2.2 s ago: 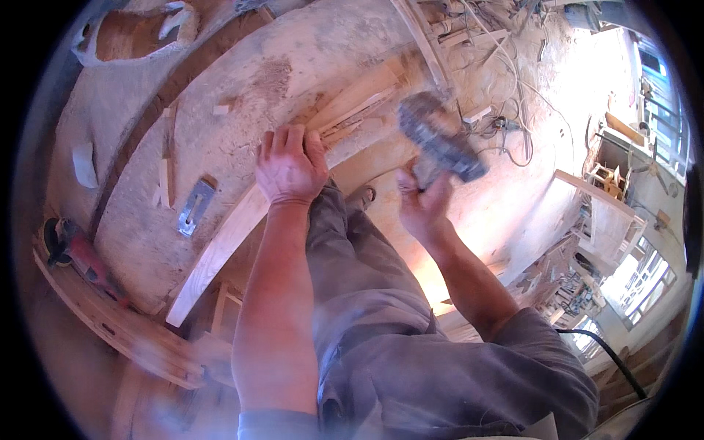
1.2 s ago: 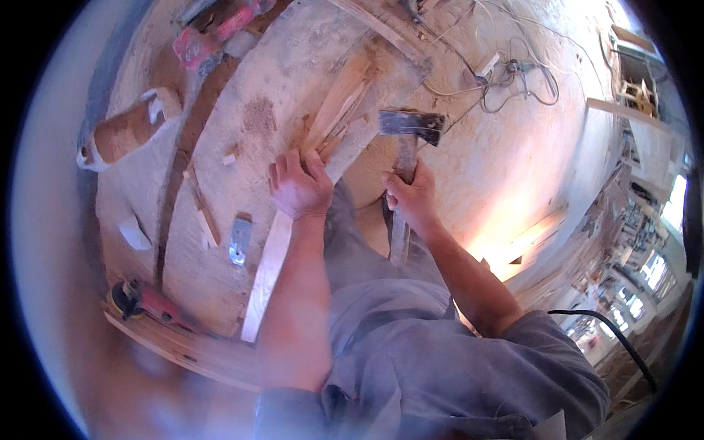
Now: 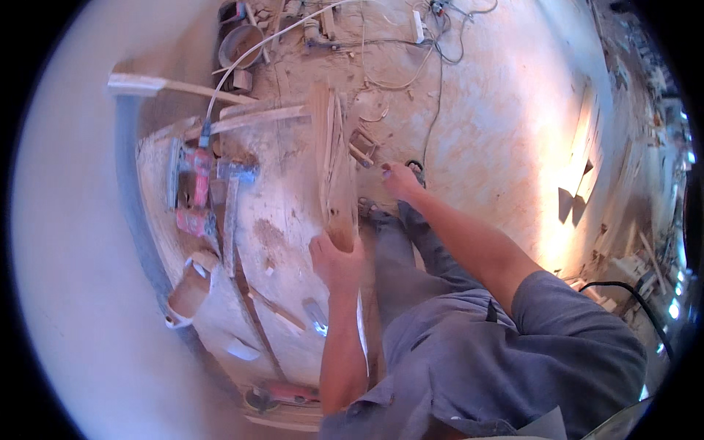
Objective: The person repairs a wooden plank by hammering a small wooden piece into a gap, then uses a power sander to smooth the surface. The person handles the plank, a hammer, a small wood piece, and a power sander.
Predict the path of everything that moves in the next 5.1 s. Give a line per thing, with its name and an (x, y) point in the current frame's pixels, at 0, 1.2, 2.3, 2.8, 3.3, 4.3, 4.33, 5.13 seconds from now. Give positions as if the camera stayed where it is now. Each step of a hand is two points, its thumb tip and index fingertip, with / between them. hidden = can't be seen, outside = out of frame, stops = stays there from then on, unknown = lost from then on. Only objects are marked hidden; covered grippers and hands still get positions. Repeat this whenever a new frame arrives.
long split wooden plank: (343, 233) (333, 187) (344, 180) (339, 179) (331, 182) stops
wooden frame saw: (364, 146) (434, 69) (399, 23) (419, 48) (436, 80) (430, 39) (428, 32) (432, 30)
left hand: (351, 239)/(328, 237) (346, 192)/(315, 178) (358, 187)/(330, 175) (357, 190)/(335, 179) (352, 190)/(330, 180) (362, 190)/(326, 180) stops
right hand: (384, 180)/(381, 166) (427, 130)/(434, 135) (388, 99)/(391, 125) (373, 145)/(377, 163) (378, 162)/(384, 178) (358, 103)/(361, 118) (353, 100)/(359, 112) (357, 93)/(360, 106)

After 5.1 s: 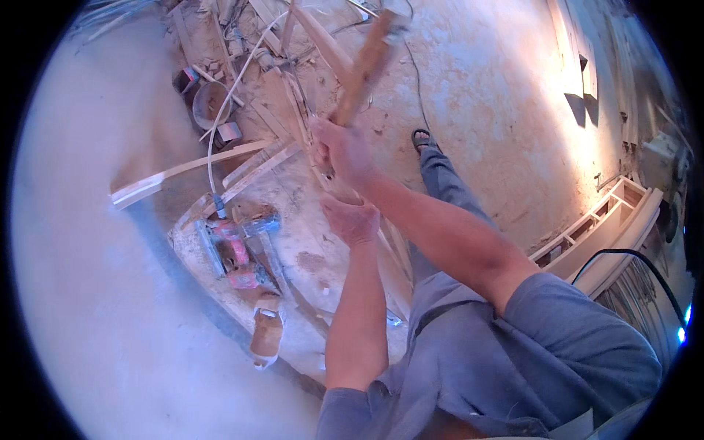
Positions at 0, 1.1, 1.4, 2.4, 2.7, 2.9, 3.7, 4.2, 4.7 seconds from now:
long split wooden plank: (343, 198) (331, 197) (331, 199) (346, 196) (350, 195) (347, 203) (375, 282) (363, 274) (346, 281)
wooden frame saw: (333, 53) (350, 90) (344, 102) (352, 160) (358, 170) (363, 178) (389, 220) (395, 155) (397, 115)
left hand: (365, 191)/(336, 198) (359, 191)/(332, 193) (359, 195)/(329, 200) (359, 201)/(334, 204) (359, 194)/(334, 196) (361, 195)/(338, 196) (369, 263)/(350, 263) (364, 261)/(343, 269) (365, 276)/(344, 287)
right hand: (313, 129)/(322, 137) (334, 184)/(344, 193) (341, 190)/(346, 194) (365, 181)/(360, 173) (386, 146)/(381, 145) (382, 136)/(374, 133) (343, 122)/(332, 118) (420, 125)/(412, 121) (444, 107)/(441, 106)

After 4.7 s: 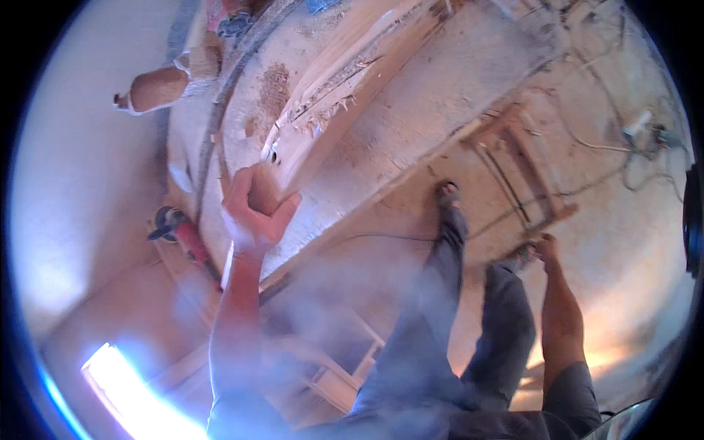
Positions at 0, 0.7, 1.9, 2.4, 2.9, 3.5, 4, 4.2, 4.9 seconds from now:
long split wooden plank: (280, 165) (227, 162) (315, 184) (325, 194) (317, 195) (284, 172) stops
wooden frame saw: (519, 176) (514, 164) hidden hidden hidden hidden hidden hidden (503, 88)
left hand: (293, 197)/(264, 170) (265, 218)/(229, 185) (311, 198)/(289, 180) (331, 196)/(306, 175) (338, 194)/(328, 150) (366, 343)/(363, 333) (349, 355)/(355, 354) (382, 377)/(383, 376) (321, 268)/(321, 271)
right hand: (537, 237)/(537, 232) (514, 206)/(517, 208) (504, 63)/(501, 65) (498, 76)/(503, 77) (570, 271)/(568, 254) (589, 215)/(587, 222) (452, 286)/(451, 264) (422, 381)/(426, 357) (479, 420)/(486, 410)

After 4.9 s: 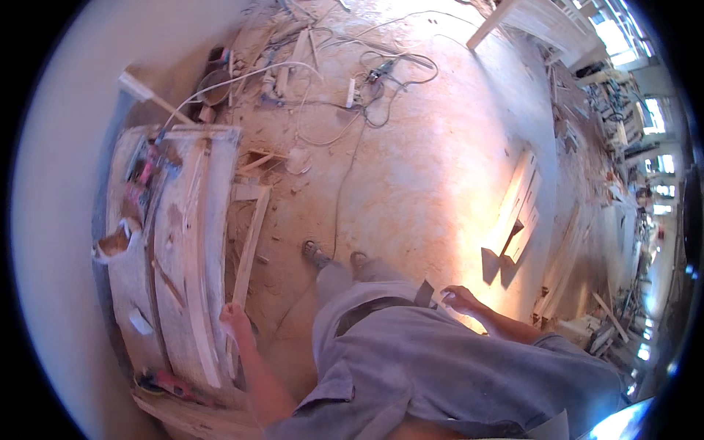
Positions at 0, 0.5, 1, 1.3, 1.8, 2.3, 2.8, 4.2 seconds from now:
gray power sander with orange disc: (380, 73) (380, 73) (380, 73) (380, 73) (380, 73) (386, 73) (391, 18) (303, 235)
left hand: (234, 302)/(238, 308) (298, 231)/(292, 242) (366, 138)/(364, 148) (393, 98)/(392, 103) (405, 100)/(404, 100) (409, 99)/(403, 105) (385, 35)/(370, 19) (287, 279)/(287, 237)
right hand: (444, 300)/(440, 292) (451, 303)/(446, 299) (449, 81)/(444, 82) (419, 70)/(418, 69) (377, 86)/(375, 86) (387, 66)/(385, 65) outside/(411, 0) (371, 240)/(361, 258)

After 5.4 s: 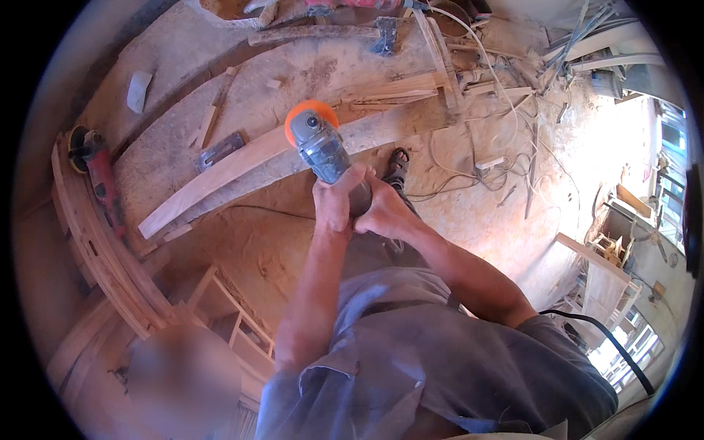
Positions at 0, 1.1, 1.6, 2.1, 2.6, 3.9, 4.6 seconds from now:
gray power sander with orange disc: (328, 156) (362, 148) (343, 154) (363, 151) (339, 154) (370, 149) (387, 147)
left hand: (360, 166)/(361, 166) (395, 162)/(392, 162) (384, 163)/(383, 165) (393, 165)/(390, 166) (379, 164)/(378, 165) (407, 161)/(403, 163) (424, 163)/(415, 161)
right hand: (358, 225)/(354, 186) (387, 216)/(386, 179) (377, 217)/(374, 181) (389, 217)/(387, 185) (377, 218)/(375, 183) (397, 216)/(398, 182) (410, 214)/(409, 183)

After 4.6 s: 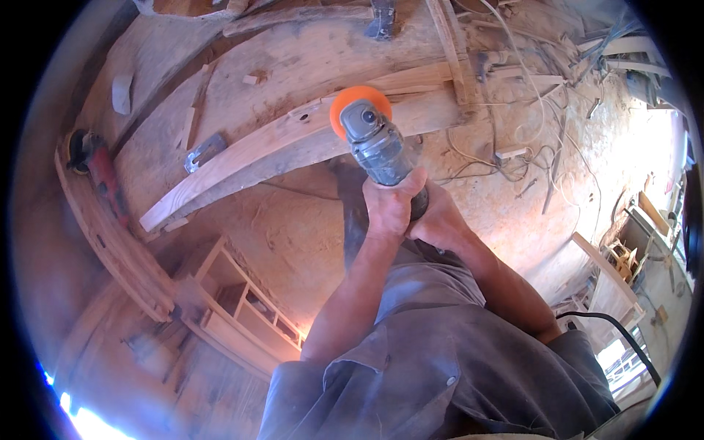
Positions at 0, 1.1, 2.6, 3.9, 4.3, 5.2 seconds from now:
gray power sander with orange disc: (381, 148) (406, 146) (409, 144) (362, 161) (367, 160) (418, 154)
left hand: (419, 173)/(411, 167) (441, 174)/(432, 173) (446, 174)/(435, 171) (408, 182)/(400, 180) (406, 184)/(399, 184) (441, 186)/(434, 181)
right hand: (400, 226)/(404, 189) (411, 219)/(421, 188) (417, 217)/(425, 192) (385, 231)/(393, 194) (384, 233)/(393, 198) (406, 236)/(417, 202)

